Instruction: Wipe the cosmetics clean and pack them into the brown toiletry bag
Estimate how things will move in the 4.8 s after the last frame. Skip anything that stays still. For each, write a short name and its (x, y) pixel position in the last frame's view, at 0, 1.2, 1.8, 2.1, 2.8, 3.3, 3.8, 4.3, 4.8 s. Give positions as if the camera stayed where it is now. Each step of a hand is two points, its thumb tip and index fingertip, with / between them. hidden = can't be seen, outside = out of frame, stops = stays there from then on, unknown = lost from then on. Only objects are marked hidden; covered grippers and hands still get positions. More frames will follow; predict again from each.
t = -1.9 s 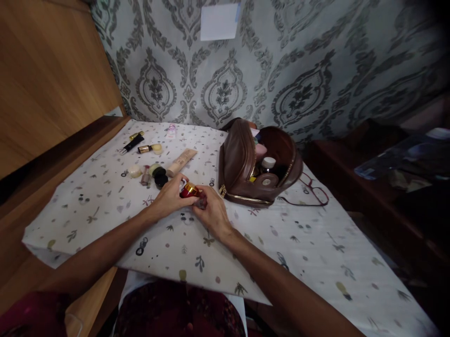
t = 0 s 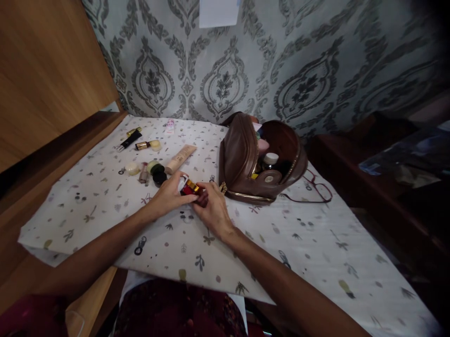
red jar with gold lid: (195, 192) (196, 192) (195, 190) (193, 192) (191, 189) (194, 189) (189, 186) (200, 187) (207, 184)
white wipe: (183, 179) (179, 184) (178, 184) (179, 180) (181, 180) (183, 181) (182, 179) (184, 180) (199, 188)
left hand: (196, 195)/(188, 179) (192, 187)/(188, 184) (178, 191)/(189, 180) (185, 184)/(187, 178) (193, 195)/(191, 180) (189, 185)/(192, 174) (193, 194)/(187, 172) (194, 187)/(193, 173) (192, 191)/(208, 178)
right hand: (196, 201)/(193, 186) (193, 202)/(191, 182) (193, 199)/(195, 186) (191, 202)/(192, 184) (195, 202)/(191, 183) (194, 200)/(195, 181) (197, 199)/(192, 181) (189, 194)/(198, 176) (197, 192)/(203, 179)

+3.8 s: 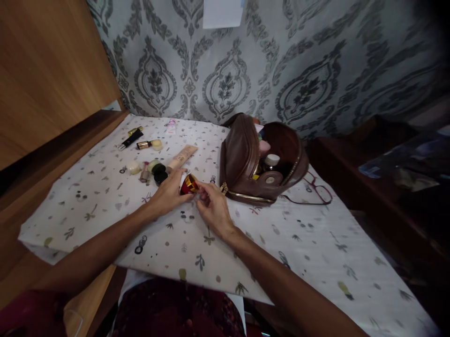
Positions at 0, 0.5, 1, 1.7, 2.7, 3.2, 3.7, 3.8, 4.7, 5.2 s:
red jar with gold lid: (190, 186) (201, 187) (209, 184) (205, 184) (193, 200) (284, 143) (270, 156) (269, 155) (261, 158) (261, 158)
white wipe: (183, 179) (185, 180) (200, 187) (189, 187) (178, 193) (189, 203) (189, 206) (189, 206) (187, 203) (186, 186)
left hand: (194, 194)/(188, 171) (196, 187)/(194, 173) (193, 190)/(209, 178) (188, 182)/(196, 174) (188, 176)/(182, 189) (201, 185)/(189, 197) (202, 187)/(189, 201) (202, 187)/(188, 202) (197, 185)/(191, 195) (194, 184)/(196, 178)
right hand: (198, 199)/(193, 181) (190, 194)/(199, 176) (198, 192)/(204, 179) (197, 191)/(199, 179) (187, 211)/(192, 187) (275, 156)/(282, 136) (274, 169)/(266, 156) (270, 169)/(265, 156) (231, 187)/(231, 196) (190, 190)/(186, 192)

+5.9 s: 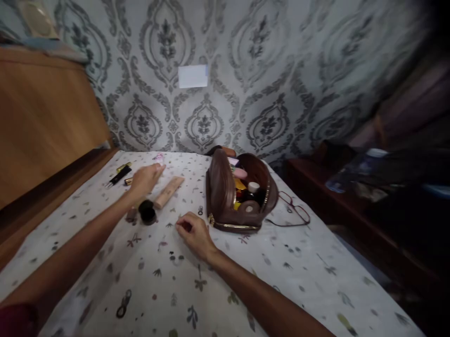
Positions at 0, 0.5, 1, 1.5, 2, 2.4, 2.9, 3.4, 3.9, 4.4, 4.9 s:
white wipe: hidden hidden hidden (147, 219) (149, 216) (178, 238) (165, 237) (146, 203) (153, 212) (169, 239) (182, 231)
pink and white tube: (159, 158) (159, 158) (164, 159) (163, 227) (168, 231) (183, 235) (177, 228) (167, 230) (168, 232) (185, 242) hidden
green bottle with dark cap: (145, 206) (145, 206) (145, 206) (145, 206) (145, 206) (145, 206) (145, 206) (149, 203) (163, 215) (176, 230) (179, 241)
left hand: (163, 169)/(160, 177) (174, 162)/(162, 167) (171, 159)/(165, 158) (162, 226)/(153, 220) (157, 217)/(155, 208) (179, 242)/(184, 224) (164, 227)/(173, 219) (150, 202)/(152, 197) (163, 212)/(167, 206) (176, 223)/(178, 217) (189, 224)/(186, 216)
right hand: (180, 227)/(176, 228) (178, 228)/(177, 228) (178, 225)/(177, 226) (170, 241)/(175, 206) (173, 239)/(175, 227) (181, 241)/(176, 234) (184, 234)/(181, 221) (185, 234)/(179, 222) (181, 231)/(179, 219) (172, 246)/(173, 218) (169, 251)/(173, 231)

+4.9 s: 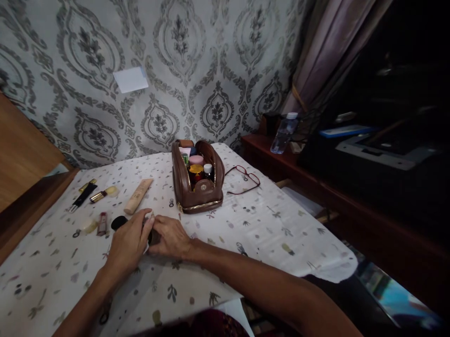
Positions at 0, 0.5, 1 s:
white wipe: (148, 227) (146, 245) hidden
left hand: (151, 218)/(152, 212) (153, 213)/(156, 216) (157, 231)/(168, 220)
right hand: (144, 249)/(145, 230) (141, 253)/(142, 231) (150, 237)/(149, 237)

